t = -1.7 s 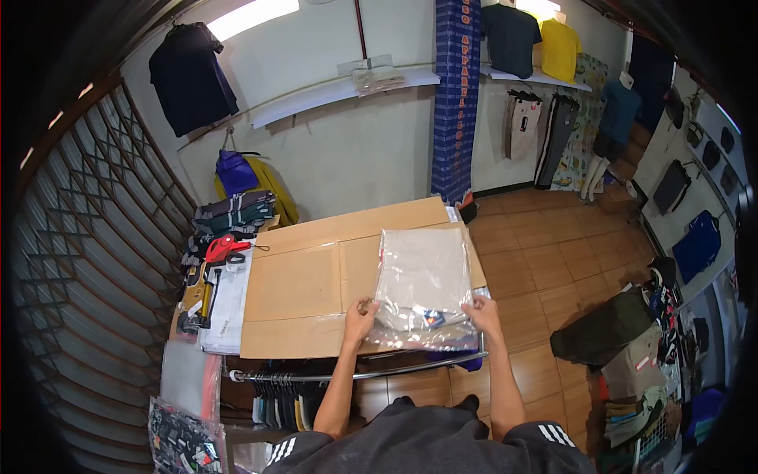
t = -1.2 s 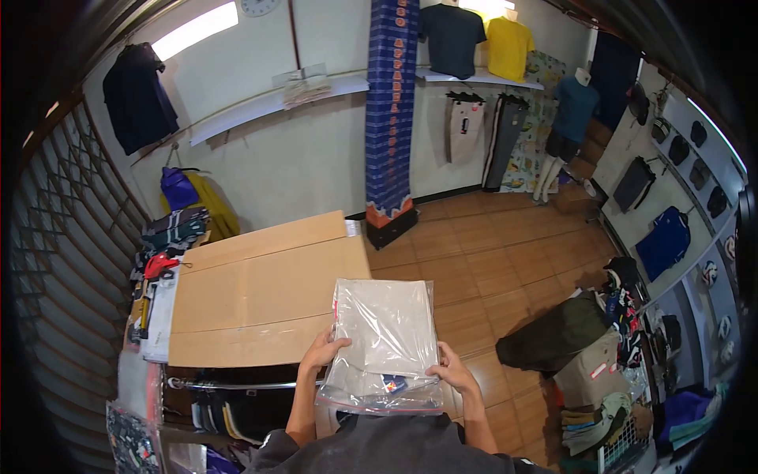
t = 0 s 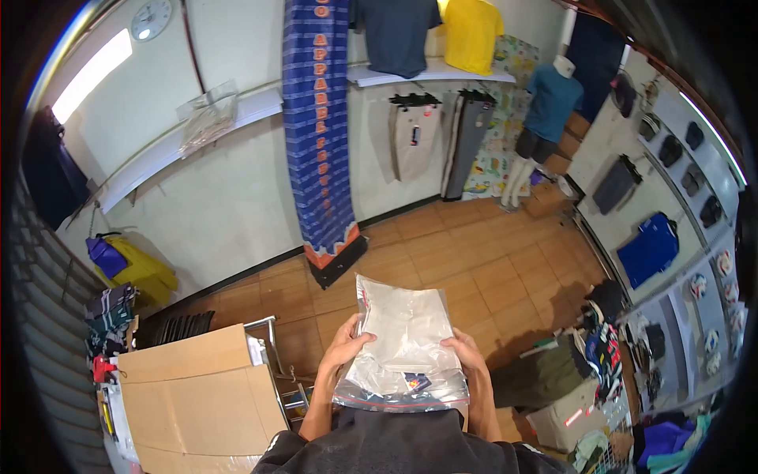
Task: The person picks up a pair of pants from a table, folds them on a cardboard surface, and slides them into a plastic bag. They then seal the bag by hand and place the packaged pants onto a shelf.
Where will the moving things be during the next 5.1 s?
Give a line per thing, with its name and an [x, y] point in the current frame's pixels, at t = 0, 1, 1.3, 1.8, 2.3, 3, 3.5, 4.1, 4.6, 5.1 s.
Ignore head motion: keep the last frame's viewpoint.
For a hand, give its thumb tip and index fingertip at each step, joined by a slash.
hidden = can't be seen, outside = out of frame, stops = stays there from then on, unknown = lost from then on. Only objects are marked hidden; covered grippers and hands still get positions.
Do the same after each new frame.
light beige pants in clear bag: [403, 344] [266, 175] [230, 138] [209, 120] stops
left hand: [373, 338]/[373, 317] [242, 184]/[234, 176] [207, 143]/[202, 136] [187, 125]/[184, 120] [182, 126]/[173, 124] [293, 287]/[295, 288] [325, 315]/[329, 316] [463, 378]/[461, 376] [471, 359]/[468, 358] [502, 400]/[496, 400]
right hand: [442, 343]/[438, 330] [289, 153]/[283, 147] [251, 119]/[250, 113] [227, 105]/[233, 101] [232, 106]/[238, 98] [341, 221]/[342, 223] [365, 239]/[368, 243] [323, 329]/[326, 329] [373, 418]/[374, 416] outside

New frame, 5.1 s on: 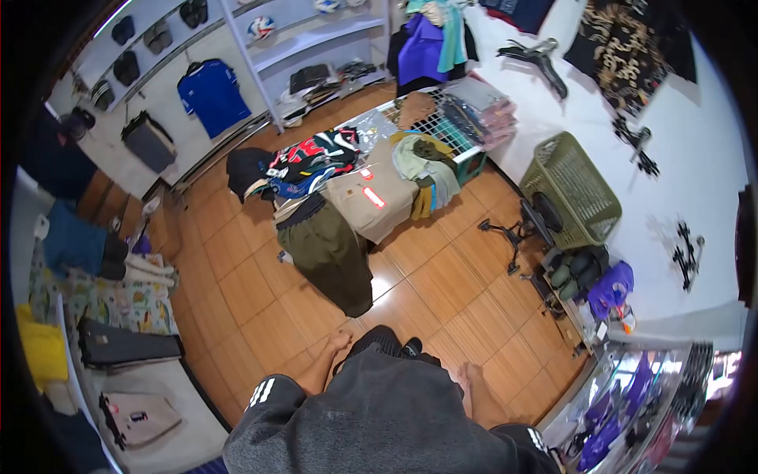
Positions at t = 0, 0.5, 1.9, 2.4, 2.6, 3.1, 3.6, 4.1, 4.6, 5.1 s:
khaki pants with red tags: [372, 199] [372, 199] [393, 168] [424, 216] [411, 243] [438, 382] outside outside outside outside
left hand: [351, 330]/[352, 335] [353, 232]/[349, 232] [385, 171]/[373, 165] [414, 195]/[397, 187] [412, 273]/[394, 274] [488, 425]/[484, 433] outside outside outside outside
right hand: [463, 363]/[460, 364] [467, 278]/[466, 281] [451, 187]/[448, 190] [434, 196]/[423, 191] [412, 205]/[407, 203] [362, 339]/[348, 345] outside outside outside outside

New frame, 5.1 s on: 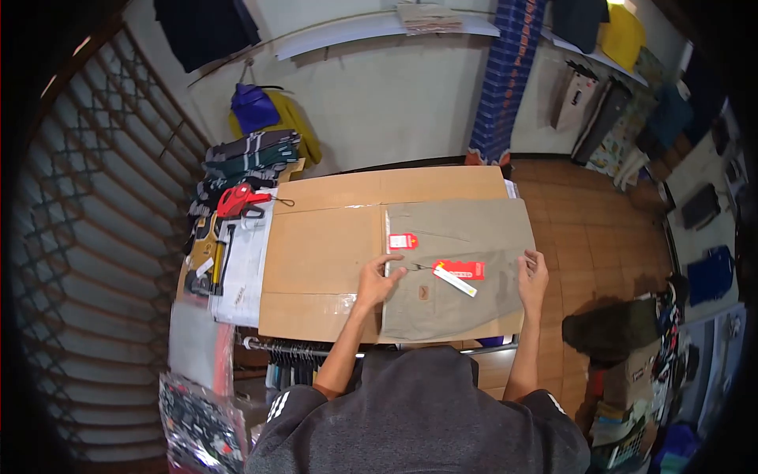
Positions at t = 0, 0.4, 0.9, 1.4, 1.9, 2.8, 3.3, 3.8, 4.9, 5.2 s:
khaki pants with red tags: [454, 267] [388, 272] [376, 268] [368, 268] [368, 268] [368, 268] [364, 265] [332, 249] stops
cardboard folding board: [379, 251] [379, 251] [379, 251] [379, 251] [379, 251] [393, 255] [405, 242] [379, 256] [393, 253] [393, 253]
left hand: [405, 272]/[401, 260] [314, 277]/[312, 267] [309, 275]/[305, 262] [301, 274]/[296, 263] [301, 274]/[297, 263] [288, 283]/[281, 274] [269, 317]/[261, 312] [289, 364]/[278, 361] [370, 301]/[341, 286] [364, 291]/[329, 285]
right hand: [521, 258]/[526, 252] [481, 279]/[490, 266] [447, 271]/[467, 253] [438, 268]/[456, 250] unknown

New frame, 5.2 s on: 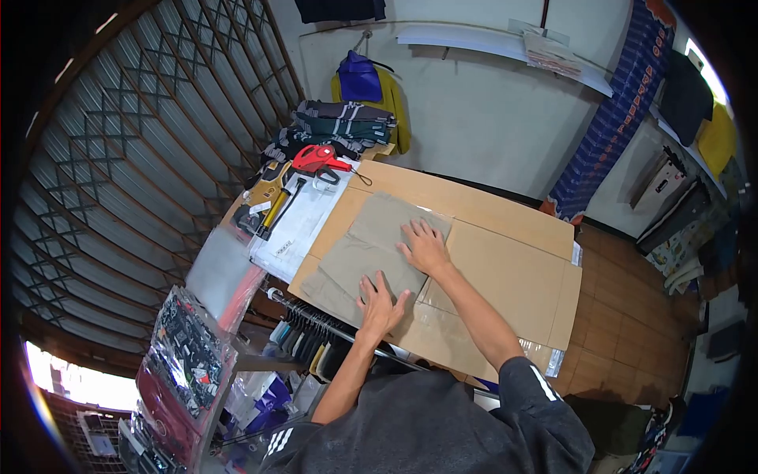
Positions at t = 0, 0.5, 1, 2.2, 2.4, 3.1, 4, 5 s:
clear plastic bag: hidden hidden hidden [213, 276] [215, 275] [206, 269] [465, 305] [609, 315]
left hand: [408, 294]/[377, 274] [404, 246]/[377, 227] [407, 239]/[383, 218] [244, 284]/[236, 279] [242, 286]/[237, 283] [227, 275]/[222, 271] [496, 319]/[506, 308] [588, 265]/[589, 261]
right hand: [399, 246]/[404, 225] [408, 300]/[421, 276] [415, 296]/[421, 275] [377, 252]/[394, 230] [377, 252]/[394, 231] [379, 251]/[394, 231] [528, 284]/[530, 273] [590, 349]/[595, 350]

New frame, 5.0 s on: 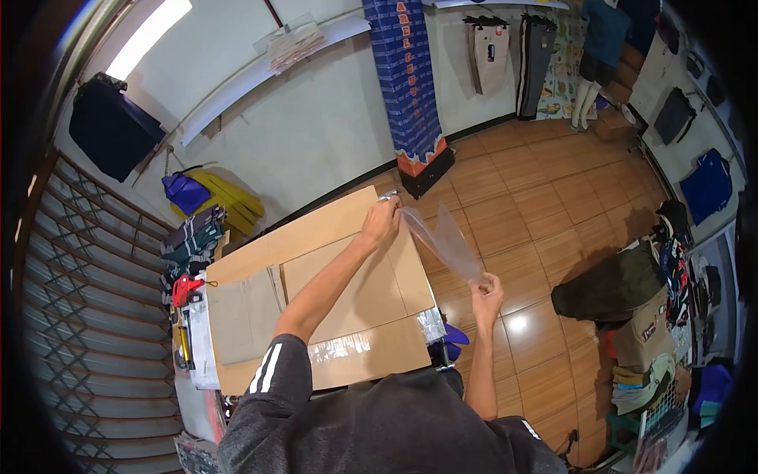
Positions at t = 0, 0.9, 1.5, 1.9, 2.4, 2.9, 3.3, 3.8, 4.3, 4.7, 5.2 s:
khaki pants with red tags: [251, 315] [251, 315] [251, 315] [251, 315] [251, 315] [251, 315] [253, 314] [267, 312] [279, 301] stops
clear plastic bag: [448, 243] [403, 261] [381, 275] [383, 274] [348, 285] [319, 304] [313, 301] [301, 305] [306, 313] [314, 308] [314, 307]
left hand: [399, 211]/[398, 207] [377, 214]/[375, 211] [368, 223]/[368, 219] [367, 226]/[368, 220] [336, 237]/[337, 233] [280, 266]/[281, 257] [275, 319]/[266, 290] [295, 332]/[294, 301] [312, 310]/[307, 280] [301, 354]/[300, 325] [303, 343]/[301, 315]
right hand: [472, 279]/[483, 273] [421, 315]/[427, 318] [428, 318]/[431, 321] [434, 313]/[439, 316] [369, 333]/[376, 334] [315, 348]/[322, 349] [308, 318]/[313, 312] [297, 305]/[308, 309] [314, 335]/[314, 328] [320, 346]/[325, 339] [316, 344]/[323, 339]

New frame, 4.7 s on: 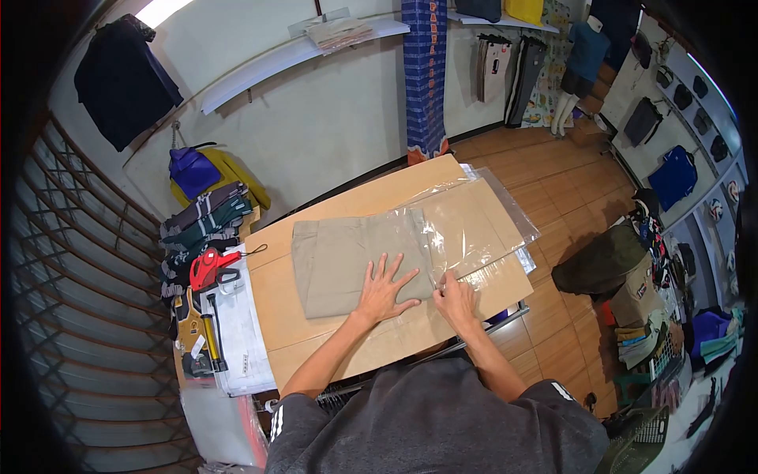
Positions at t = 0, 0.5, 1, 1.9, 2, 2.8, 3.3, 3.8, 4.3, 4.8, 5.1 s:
khaki pants with red tags: [361, 263] [368, 263] [370, 262] [443, 237] [447, 235] [469, 223] [472, 223] [550, 174] [549, 145] [461, 235] [460, 233]
clear plastic bag: [465, 232] [465, 231] [466, 232] [466, 234] [470, 231] [469, 224] [472, 224] [549, 172] [547, 142] [457, 240] [455, 239]
left hand: [417, 304]/[417, 271] [422, 289]/[419, 259] [352, 280]/[323, 266] [416, 295]/[398, 254] unknown
right hand: [439, 291]/[446, 282] [435, 290]/[443, 281] [432, 288]/[437, 288] [461, 287]/[467, 289] [468, 285]/[474, 288] [530, 216]/[540, 206] [511, 207]/[508, 203] [573, 151]/[573, 146] [583, 131]/[574, 118] [433, 192]/[424, 178] [467, 250]/[461, 239]

